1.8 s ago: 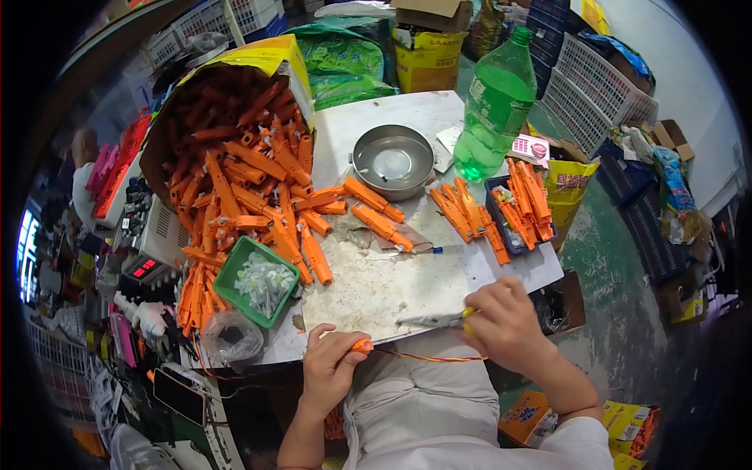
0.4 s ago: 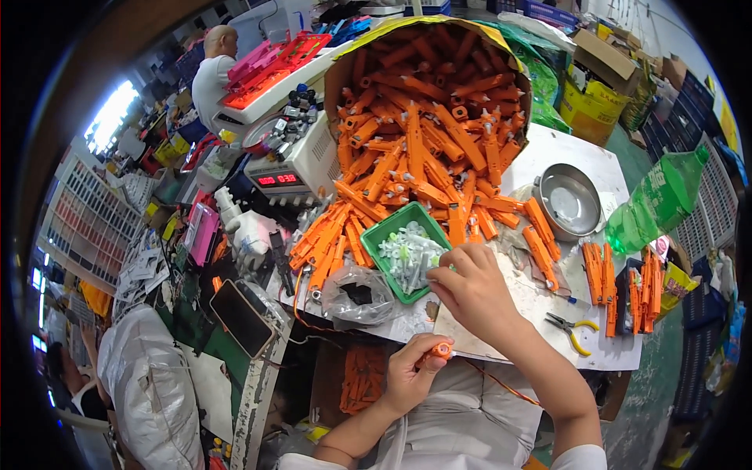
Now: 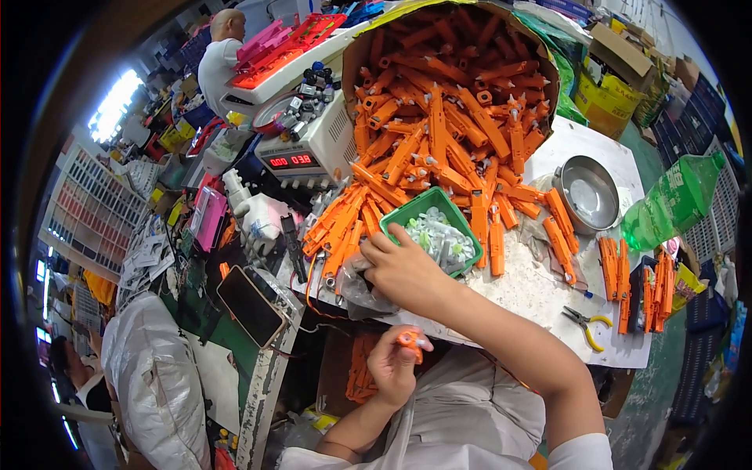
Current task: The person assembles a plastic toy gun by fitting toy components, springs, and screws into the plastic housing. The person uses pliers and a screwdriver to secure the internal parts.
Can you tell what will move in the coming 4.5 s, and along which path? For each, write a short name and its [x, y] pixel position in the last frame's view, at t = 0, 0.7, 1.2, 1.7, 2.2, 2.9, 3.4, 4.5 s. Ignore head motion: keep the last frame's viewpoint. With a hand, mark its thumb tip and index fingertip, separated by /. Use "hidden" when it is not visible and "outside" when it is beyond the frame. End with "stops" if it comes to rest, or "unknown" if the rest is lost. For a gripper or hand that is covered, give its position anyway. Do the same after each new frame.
orange toy gun housing: [410, 342] [383, 319] [443, 352] [504, 359] [521, 366] [510, 371] [508, 362] [508, 384]
small white plastic nozzle: hidden hidden hidden hidden hidden [548, 334] [530, 359] [529, 383]
left hand: [409, 353]/[416, 330] [371, 304]/[382, 296] [454, 358]/[446, 337] [509, 369]/[508, 348] [516, 370]/[526, 353] [513, 380]/[513, 361] [512, 374]/[513, 354] [512, 391]/[518, 375]
right hand: [378, 289]/[379, 277] [383, 276]/[380, 269] [460, 355]/[459, 342] [511, 379]/[516, 367] [522, 381]/[537, 368] [546, 340]/[553, 334] [529, 364]/[533, 353] [531, 386]/[537, 376]

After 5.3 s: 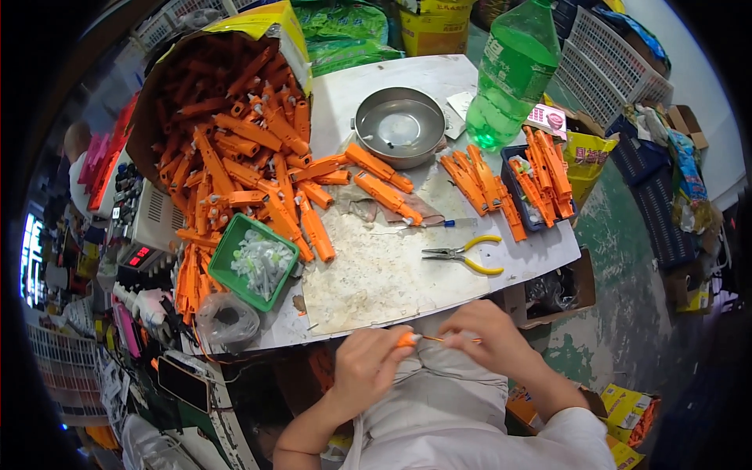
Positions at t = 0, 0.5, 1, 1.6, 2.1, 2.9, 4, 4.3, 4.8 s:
yellow-handled pliers: [462, 253] [466, 252] [429, 332] [428, 349] [456, 254] stops
orange toy gun housing: [404, 340] [405, 327] [373, 321] [379, 348] [330, 341] [408, 311] [430, 175] stops
twisted red and yellow wire with probe: [447, 341] [455, 342] [455, 342] [455, 342] [455, 342] [431, 353] [457, 310] stops
small white plastic nozzle: [417, 337] [414, 317] [382, 313] [394, 341] [295, 301] [367, 261] hidden hidden hidden
left hand: [406, 349]/[405, 329] [411, 333]/[406, 313] [380, 324]/[374, 305] [386, 352]/[386, 340] [292, 320]/[305, 303] [424, 316]/[370, 248] [378, 276]/[343, 246] [379, 278]/[358, 250] [379, 275]/[373, 256]
right hand: [449, 349]/[448, 348] [471, 264]/[482, 275] [430, 344]/[418, 350] [426, 357]/[438, 349] [491, 281]/[498, 270] [420, 371]/[444, 332] [427, 209]/[449, 218] stops

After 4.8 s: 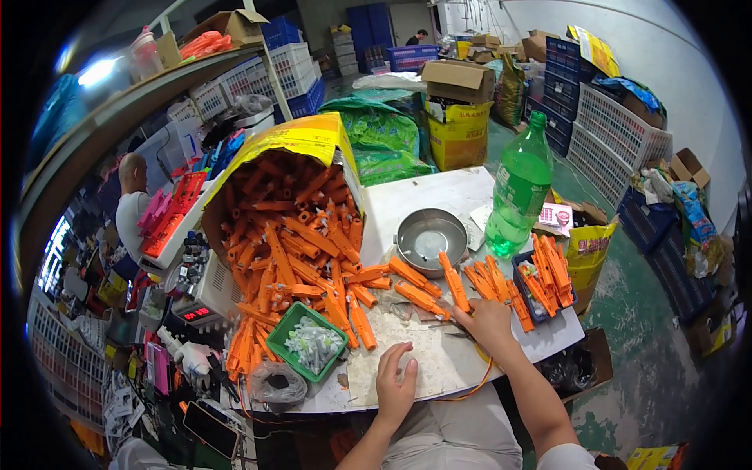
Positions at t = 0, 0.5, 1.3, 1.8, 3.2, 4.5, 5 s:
orange toy gun housing: [455, 283] [458, 274] [497, 283] [497, 283] hidden hidden hidden
orange toy gun housing: [341, 320] [341, 320] hidden hidden [426, 338] [387, 366] [430, 385]
twisted red and yellow wire with probe: [476, 388] [481, 376] [449, 427] [448, 421] [442, 401] [456, 435] [468, 410]
left hand: [412, 363]/[407, 348] [418, 359]/[416, 344] [356, 312]/[348, 305] [354, 309]/[333, 290] [425, 367]/[388, 335] [402, 380]/[390, 354] [433, 400]/[433, 372]
right hand: [451, 311]/[468, 316] [466, 294]/[460, 309] [456, 411]/[464, 418] [452, 406]/[459, 405] [439, 374]/[456, 368] [462, 396]/[463, 392] [476, 325]/[477, 315]

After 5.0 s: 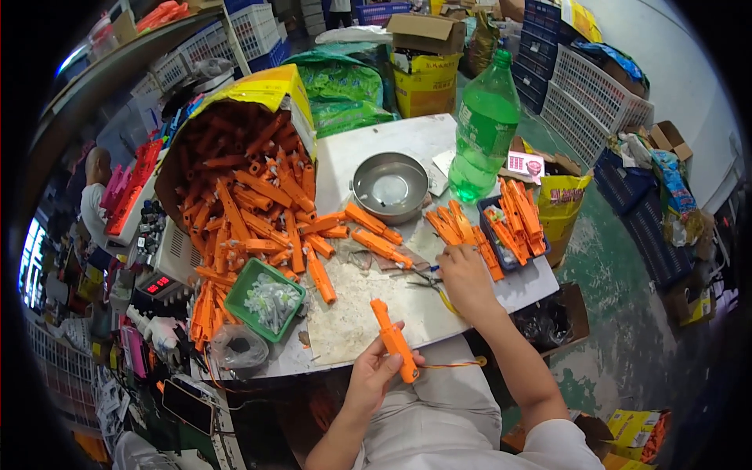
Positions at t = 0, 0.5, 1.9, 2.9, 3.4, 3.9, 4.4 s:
orange toy gun housing: [395, 341] [382, 341] [387, 347] [380, 340] [375, 341] [380, 350] [357, 342]
thin screwdriver with blue and clear handle: [432, 269] [438, 271] [419, 345] [419, 364] [418, 355] [422, 312] [386, 336]
left hand: [396, 357]/[396, 327] [388, 354]/[385, 328] [393, 369]/[386, 332] [381, 358]/[375, 325] [377, 358]/[377, 329] [381, 366]/[371, 331] [360, 360]/[350, 327]
right hand: [440, 275]/[441, 265] [459, 287]/[453, 275] [440, 345]/[431, 347] [435, 369]/[427, 361] [440, 367]/[431, 351] [410, 324]/[405, 328] [416, 347]/[405, 332]

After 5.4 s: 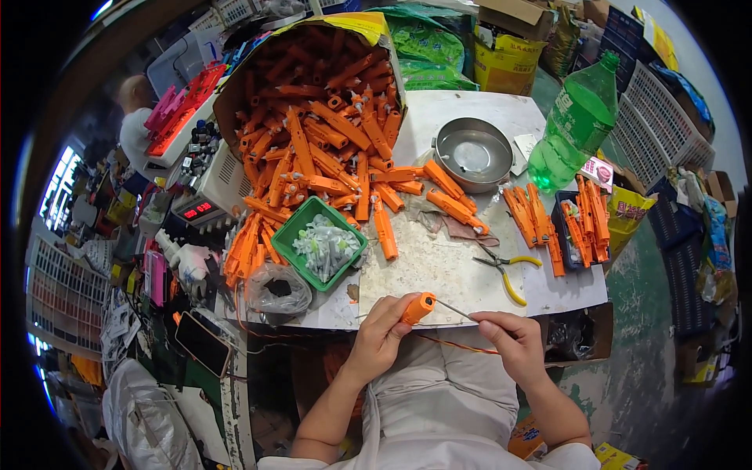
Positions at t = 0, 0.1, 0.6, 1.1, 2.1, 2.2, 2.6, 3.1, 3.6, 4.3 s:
orange toy gun housing: [418, 309] [419, 308] [420, 305] [424, 309] [425, 322] [427, 325] [425, 320] [423, 312] stops
thin screwdriver with blue and clear handle: [462, 314] [463, 312] [462, 320] [464, 322] [469, 334] [469, 336] [462, 330] [466, 341] stops
left hand: [412, 325]/[415, 295] [413, 324]/[416, 294] [413, 321]/[416, 292] [414, 327]/[421, 296] [431, 336]/[425, 302] [433, 340]/[428, 309] [433, 328]/[427, 301] [431, 319]/[427, 294] [437, 324]/[431, 300] [435, 324]/[431, 299]
right hand: [475, 331]/[471, 313] [477, 332]/[474, 314] [477, 339]/[475, 322] [480, 338]/[475, 327] [476, 342]/[468, 339] [479, 343]/[469, 336] [481, 349]/[473, 333] [478, 352]/[471, 340] [480, 359]/[470, 350] [479, 353]/[469, 349]

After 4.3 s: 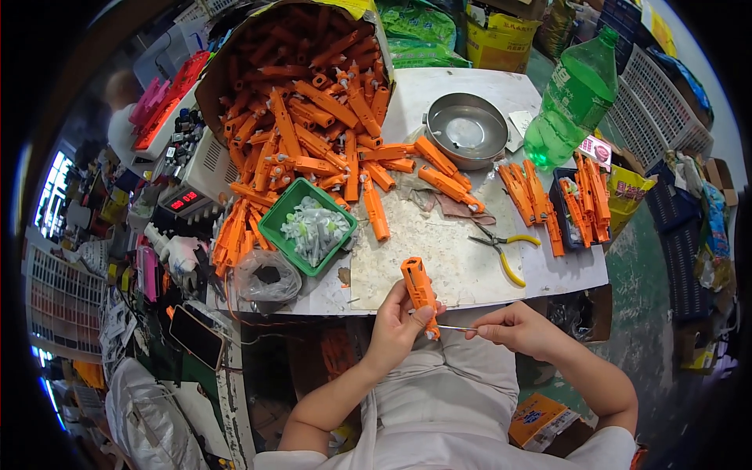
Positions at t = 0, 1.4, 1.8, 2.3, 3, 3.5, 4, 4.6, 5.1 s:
orange housing cover half: hidden [440, 242] [450, 224] stops
thin screwdriver with blue and clear handle: [465, 329] [504, 224] stops
left hand: [430, 308]/[425, 281] outside/[228, 422] outside outside/[232, 444] [424, 335]/[421, 302] [411, 318]/[408, 291] [407, 298]/[409, 285] [404, 295]/[404, 284] [406, 292]/[407, 281]
right hand: [477, 337]/[466, 332] [455, 263]/[457, 240] [428, 305]/[430, 281] [427, 303]/[427, 284] [448, 306]/[448, 281] [436, 307]/[435, 282] [421, 306]/[421, 284] stops

